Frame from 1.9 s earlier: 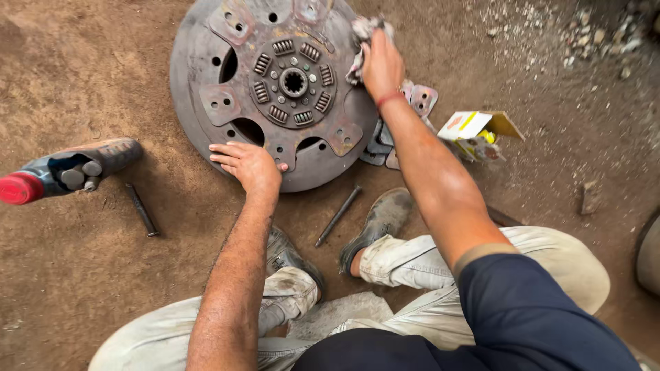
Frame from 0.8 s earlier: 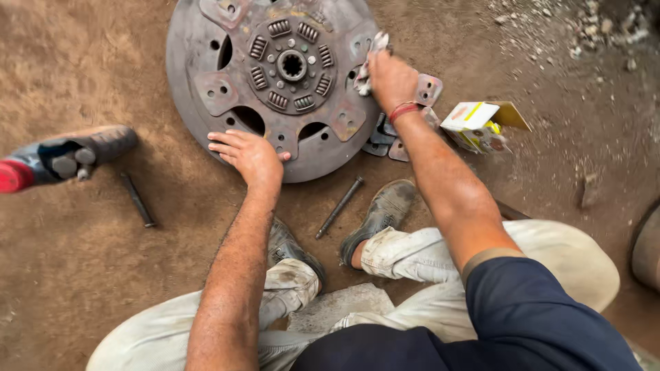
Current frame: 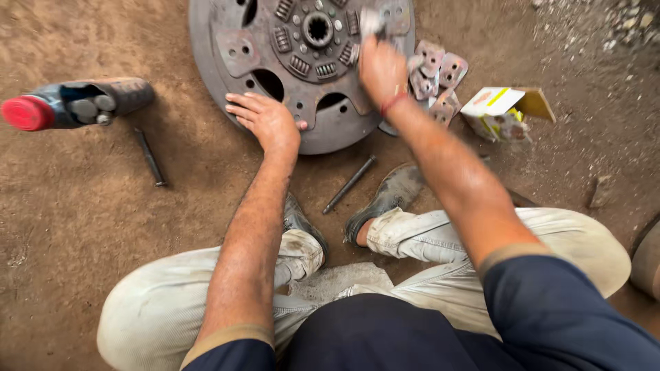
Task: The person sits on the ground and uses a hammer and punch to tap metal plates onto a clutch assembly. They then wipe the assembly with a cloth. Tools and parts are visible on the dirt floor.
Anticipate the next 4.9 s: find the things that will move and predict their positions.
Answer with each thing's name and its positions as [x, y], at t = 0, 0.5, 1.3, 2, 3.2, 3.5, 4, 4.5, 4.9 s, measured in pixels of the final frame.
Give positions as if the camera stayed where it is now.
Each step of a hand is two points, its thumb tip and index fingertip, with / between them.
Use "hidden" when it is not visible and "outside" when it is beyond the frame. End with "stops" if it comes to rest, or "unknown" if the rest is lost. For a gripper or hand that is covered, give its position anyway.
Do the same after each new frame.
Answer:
dirty patterned cloth rag: [371, 26] [355, 80] [375, 77] [372, 82] [317, 93] [301, 99] [290, 95] [289, 104] [299, 91]
left hand: [304, 123]/[245, 93] [303, 119]/[238, 84] [307, 116]/[243, 82] [307, 118]/[243, 88] [308, 124]/[251, 95] [306, 122]/[252, 97] [294, 125]/[264, 100] [283, 119]/[254, 94] [302, 132]/[254, 100]
right hand: [368, 47]/[373, 46] [352, 82]/[365, 87] [374, 75]/[386, 81] [369, 88]/[379, 95] [329, 95]/[323, 85] [321, 106]/[318, 98] [305, 112]/[303, 107] [302, 114]/[296, 106] [312, 109]/[313, 105]

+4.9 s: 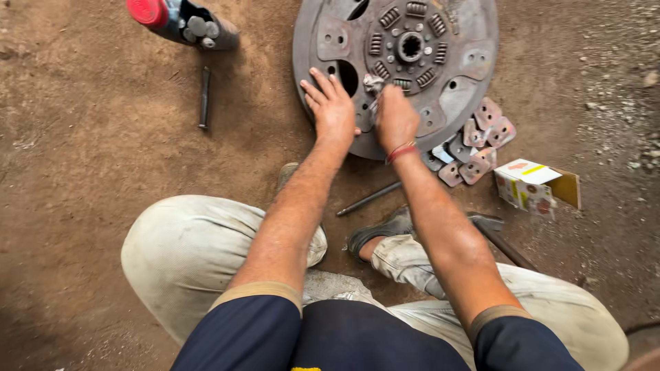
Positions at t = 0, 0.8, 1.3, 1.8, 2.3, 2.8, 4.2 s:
dirty patterned cloth rag: [374, 87] [366, 118] [371, 87] [370, 114] [356, 66] [324, 34] outside
left hand: [354, 124]/[331, 73] [349, 107]/[343, 68] [359, 130]/[346, 73] [359, 126]/[339, 67] [358, 124]/[335, 69] [352, 117]/[336, 70] [361, 125]/[340, 72]
right hand: [376, 108]/[379, 105] [365, 113]/[366, 109] [384, 94]/[380, 87] [373, 113]/[374, 108] [357, 51]/[359, 41] [343, 31]/[343, 25] outside

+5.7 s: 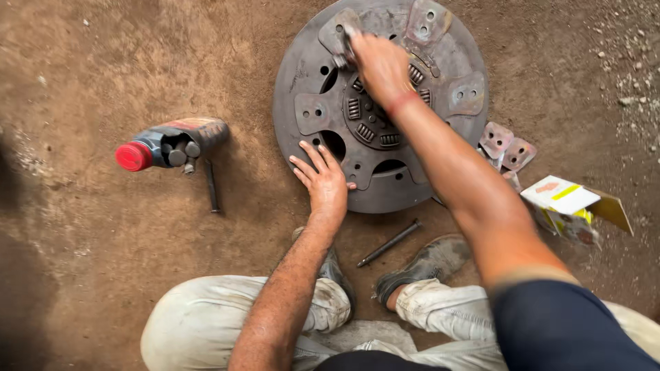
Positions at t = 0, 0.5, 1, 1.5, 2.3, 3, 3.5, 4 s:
dirty patterned cloth rag: [350, 43] [344, 16] [386, 35] [420, 14] outside [434, 60] [418, 127] [459, 191]
left hand: [357, 186]/[320, 146] [357, 185]/[320, 144] [358, 181]/[322, 140] [359, 178]/[323, 136] [356, 173]/[318, 133] [356, 176]/[319, 134] [359, 170]/[321, 129] [375, 147]/[343, 115]
right hand: [353, 35]/[350, 21] [353, 17]/[356, 14] [400, 45]/[397, 36] [432, 16]/[444, 13] [432, 1]/outside [437, 48]/[443, 48] [429, 136]/[430, 131] [485, 185]/[467, 169]

